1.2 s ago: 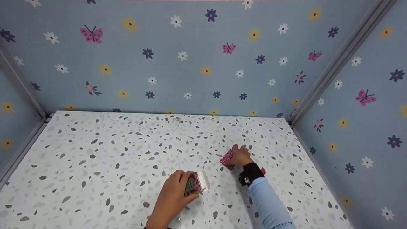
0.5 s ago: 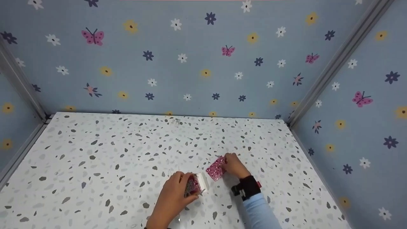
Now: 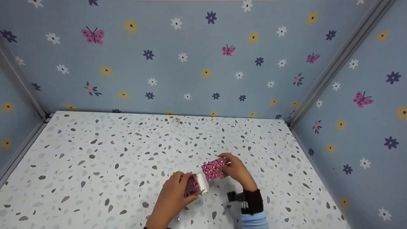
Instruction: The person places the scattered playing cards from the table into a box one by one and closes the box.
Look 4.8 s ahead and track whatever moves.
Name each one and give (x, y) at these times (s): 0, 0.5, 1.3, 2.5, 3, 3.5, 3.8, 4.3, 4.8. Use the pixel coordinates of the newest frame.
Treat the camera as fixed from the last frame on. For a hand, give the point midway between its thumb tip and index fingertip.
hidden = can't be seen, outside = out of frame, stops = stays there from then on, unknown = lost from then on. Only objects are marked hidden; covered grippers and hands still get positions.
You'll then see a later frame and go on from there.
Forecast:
pink patterned playing cards: (215, 169) (216, 167) (208, 173) (200, 179) hidden hidden hidden hidden hidden
right hand: (214, 158) (217, 159) (208, 164) (198, 171) (195, 174) (197, 176) (195, 177) (193, 172) (192, 169)

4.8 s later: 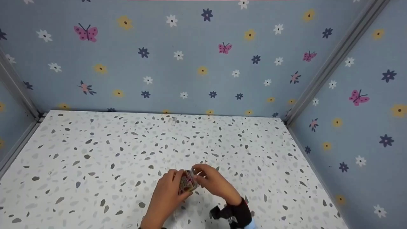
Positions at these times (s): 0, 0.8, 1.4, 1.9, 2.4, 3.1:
colorful playing card box: (186, 183) (186, 183) (186, 183) (187, 184) (190, 184) (196, 180)
left hand: (184, 179) (185, 179) (186, 179) (188, 179) (189, 179) (190, 185)
right hand: (188, 169) (186, 176) (185, 177) (186, 176) (189, 177) (200, 170)

